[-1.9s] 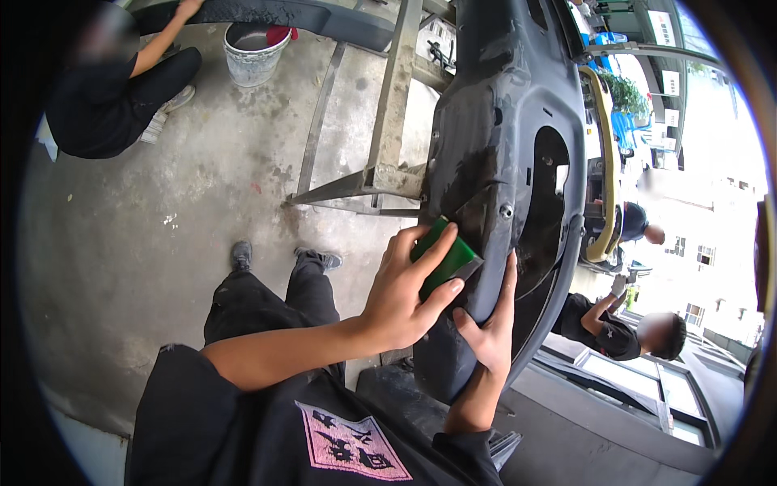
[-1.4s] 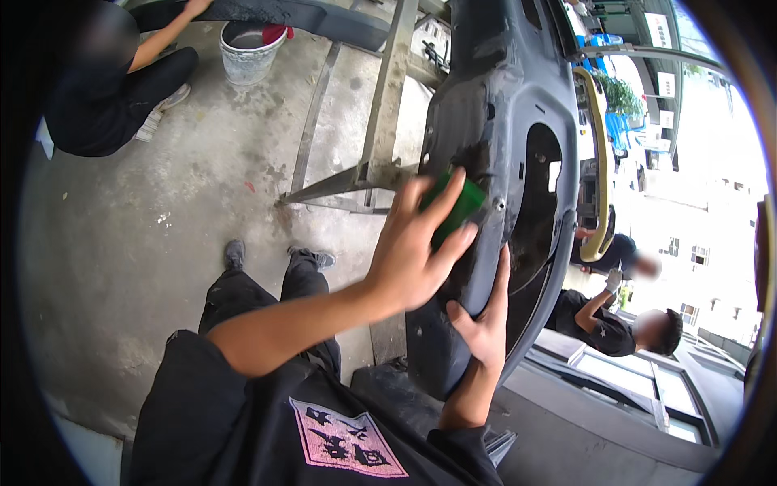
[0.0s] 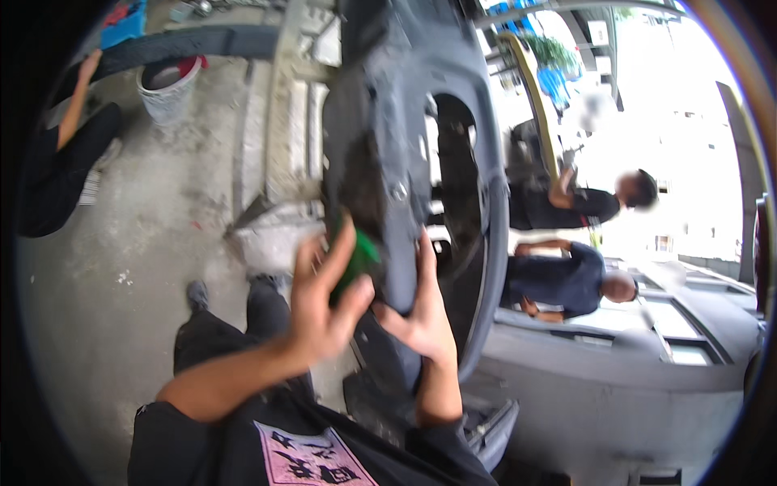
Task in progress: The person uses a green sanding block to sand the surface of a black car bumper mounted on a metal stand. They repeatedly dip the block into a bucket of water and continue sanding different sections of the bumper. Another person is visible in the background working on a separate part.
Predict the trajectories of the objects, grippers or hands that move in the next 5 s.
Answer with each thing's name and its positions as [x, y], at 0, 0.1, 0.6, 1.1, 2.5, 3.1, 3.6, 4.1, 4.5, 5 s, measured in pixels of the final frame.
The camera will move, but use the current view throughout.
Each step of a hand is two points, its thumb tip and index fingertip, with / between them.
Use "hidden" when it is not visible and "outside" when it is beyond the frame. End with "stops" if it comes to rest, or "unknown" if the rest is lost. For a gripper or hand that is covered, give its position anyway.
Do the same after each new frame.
green sanding block with sandpaper: [348, 265] [338, 202] [333, 268] [345, 273] [351, 254] [349, 255] [298, 212] [306, 214] [319, 201] [312, 216]
left hand: [363, 269]/[344, 209] [357, 236]/[337, 173] [333, 272]/[324, 219] [343, 280]/[335, 226] [373, 267]/[348, 207] [371, 262]/[355, 200] [325, 230]/[316, 181] [337, 236]/[336, 189] [341, 237]/[344, 188] [339, 241]/[344, 186]
right hand: [375, 305]/[420, 226] [371, 302]/[418, 220] [359, 300]/[410, 220] [365, 300]/[414, 221] [386, 291]/[426, 218] [387, 289]/[426, 217] [389, 291]/[429, 219] [389, 302]/[434, 226] stops

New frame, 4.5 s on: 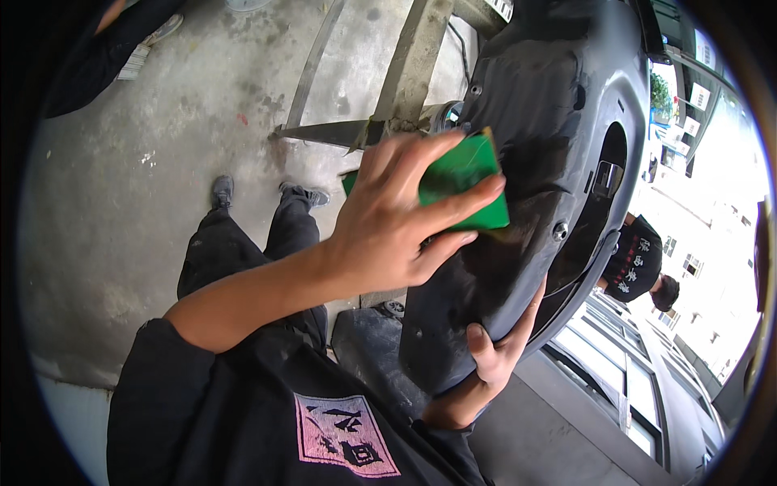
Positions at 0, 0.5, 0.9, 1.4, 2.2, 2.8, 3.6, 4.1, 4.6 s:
green sanding block with sandpaper: [447, 187] [432, 203] [452, 188] [452, 190] [441, 196] [449, 184] [451, 196] [425, 223] [436, 203]
left hand: [450, 238]/[489, 193] [449, 243]/[495, 194] [457, 240]/[494, 187] [467, 231]/[494, 171] [461, 236]/[497, 181] [461, 233]/[505, 182] [470, 240]/[509, 186] [454, 257]/[491, 205] [456, 248]/[488, 193]

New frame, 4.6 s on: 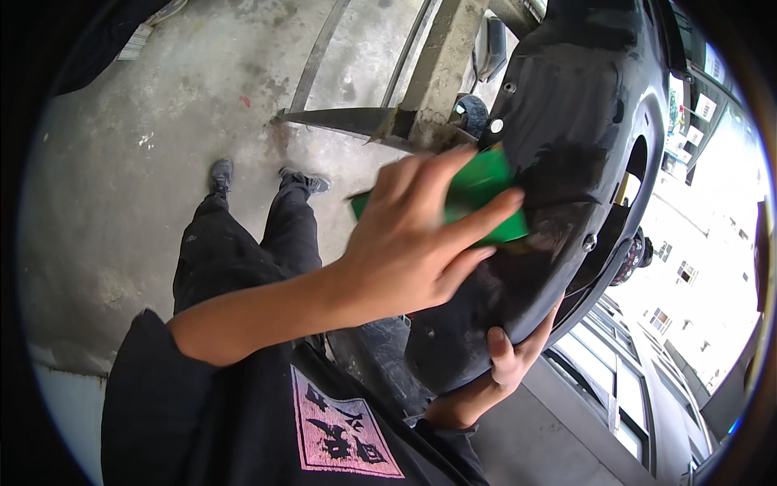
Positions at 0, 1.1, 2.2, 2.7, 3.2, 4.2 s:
green sanding block with sandpaper: [464, 202] [449, 217] [452, 217] [503, 204] [542, 177] [491, 266]
left hand: [480, 249]/[522, 196] [467, 258]/[506, 208] [468, 253]/[512, 204] [495, 259]/[547, 206] [531, 245]/[580, 187] [503, 297]/[547, 247]
right hand: [492, 332]/[556, 263] [493, 332]/[555, 265] [491, 333]/[554, 264] [487, 333]/[553, 267] [488, 325]/[555, 258] [483, 312]/[556, 257]

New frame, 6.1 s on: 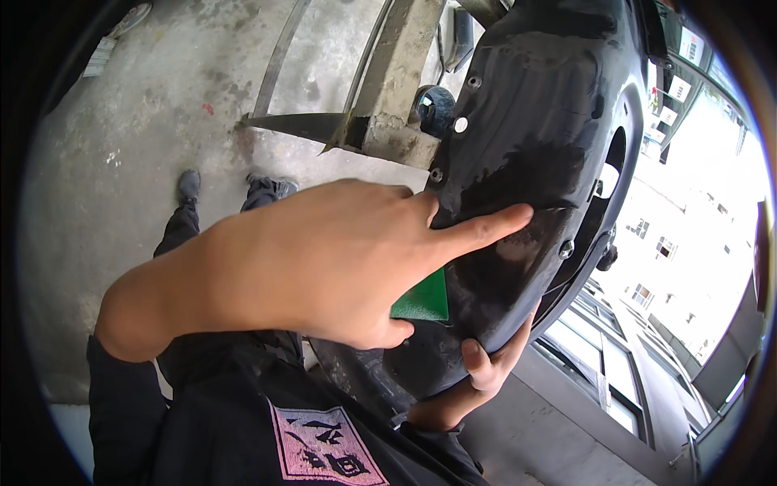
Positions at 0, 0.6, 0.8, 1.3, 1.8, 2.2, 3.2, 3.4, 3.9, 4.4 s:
green sanding block with sandpaper: [415, 289] [396, 310] [403, 300] [390, 311] [467, 272] [444, 290] [479, 257] [488, 247] [420, 226] [421, 218]
left hand: [390, 310]/[504, 213] [371, 330]/[471, 234] [373, 329]/[475, 227] [374, 344]/[454, 247] [469, 330]/[504, 241] [457, 336]/[496, 250] [464, 326]/[501, 230] [471, 324]/[508, 224] [435, 267]/[464, 204] [440, 258]/[475, 205]

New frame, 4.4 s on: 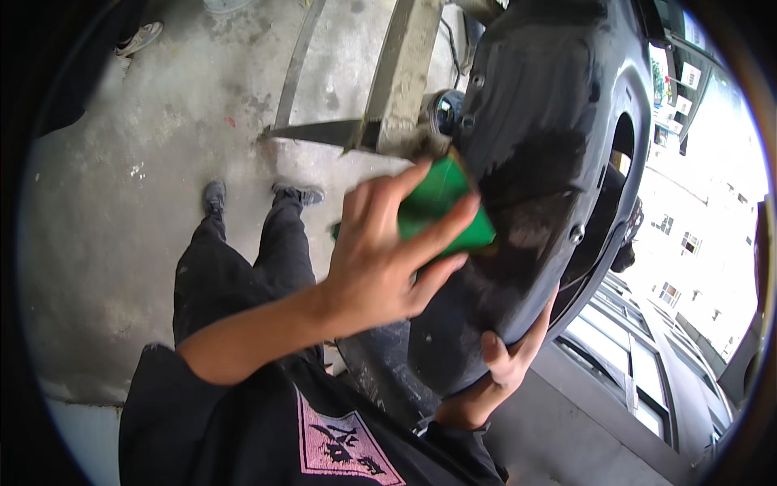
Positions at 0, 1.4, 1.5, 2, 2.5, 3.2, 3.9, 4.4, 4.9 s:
green sanding block with sandpaper: [435, 213] [241, 315] [238, 331] [151, 317] [115, 123] hidden outside outside outside
left hand: [456, 251]/[484, 197] [229, 343]/[248, 288] [231, 355]/[247, 307] [149, 329]/[157, 271] [80, 171]/[128, 93] unknown
right hand: [487, 338]/[550, 260] [213, 337]/[256, 295] [208, 345]/[245, 307] [137, 339]/[184, 285] [98, 149]/[179, 98] unknown

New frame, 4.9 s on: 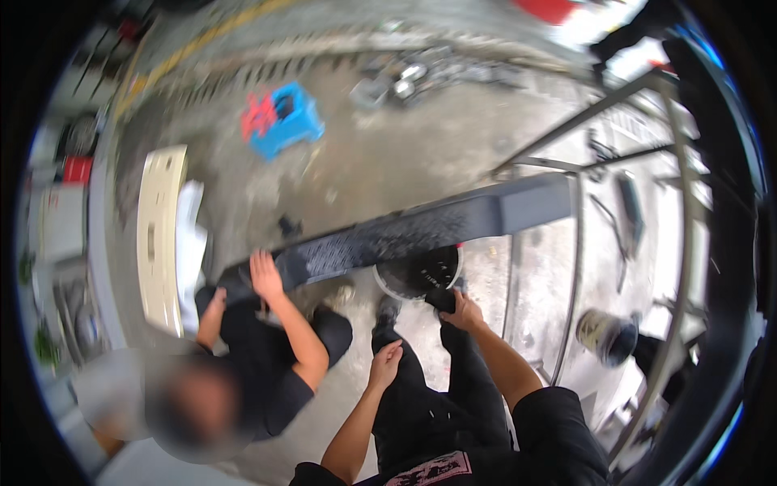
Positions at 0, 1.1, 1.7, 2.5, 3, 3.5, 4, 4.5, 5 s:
green sanding block with sandpaper: [442, 300] outside outside outside outside outside outside stops
left hand: [401, 349]/[401, 342] outside outside outside outside outside outside outside outside
right hand: [439, 315]/[455, 288] outside outside outside outside outside outside outside outside

